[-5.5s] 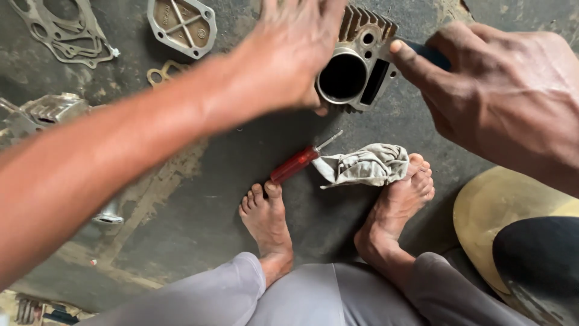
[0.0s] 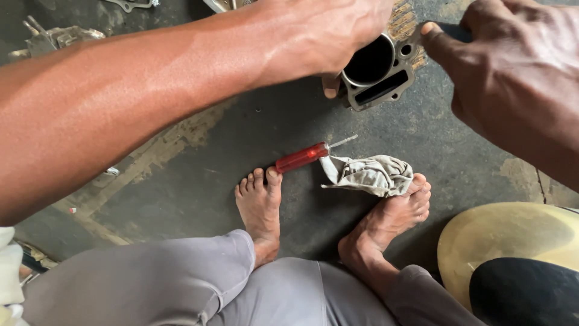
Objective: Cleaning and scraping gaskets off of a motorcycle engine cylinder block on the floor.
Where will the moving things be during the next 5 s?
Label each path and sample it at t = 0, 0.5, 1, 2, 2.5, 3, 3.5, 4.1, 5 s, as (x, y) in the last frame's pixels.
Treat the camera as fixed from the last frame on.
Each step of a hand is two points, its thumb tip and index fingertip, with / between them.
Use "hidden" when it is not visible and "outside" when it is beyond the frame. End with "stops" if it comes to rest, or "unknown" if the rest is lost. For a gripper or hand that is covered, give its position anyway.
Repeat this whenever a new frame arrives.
finned metal engine cylinder block: (380, 59) (381, 61) (368, 62) (371, 62) (374, 59) (370, 47) (374, 59) (377, 60) (389, 58)
scraper with dark blue handle: (443, 32) (445, 32) (417, 30) (415, 25) (422, 58) (422, 52) (406, 36) (400, 28) (396, 21)
left hand: (318, 85)/(325, 44) (272, 170)/(270, 172) (272, 173)/(269, 174) (342, 48)/(346, 29) (326, 35)/(346, 7) (338, 87)/(334, 2) (336, 67)/(344, 1) (354, 79)/(352, 9) (356, 73)/outside
right hand: (464, 64)/(426, 23) (462, 58)/(425, 27) (449, 62)/(407, 30) (425, 46)/(415, 27) (439, 83)/(418, 38) (438, 78)/(415, 34) (420, 77)/(396, 21) (419, 61)/(391, 8) (413, 61)/(379, 23)

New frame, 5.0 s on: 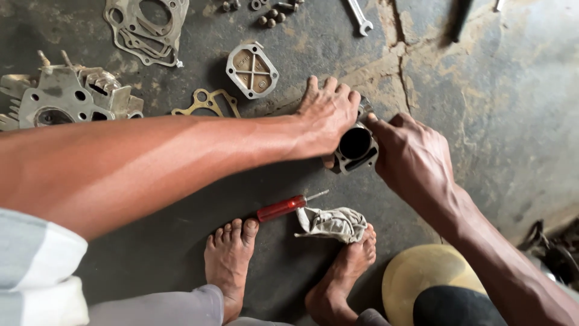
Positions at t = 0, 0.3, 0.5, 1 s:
left hand: (331, 146)/(348, 96) (336, 167)/(355, 98) (330, 162)/(359, 95) (325, 169)/(354, 97)
right hand: (387, 146)/(365, 118) (391, 141)/(380, 132) (396, 144)/(385, 140) (386, 154)/(374, 133)

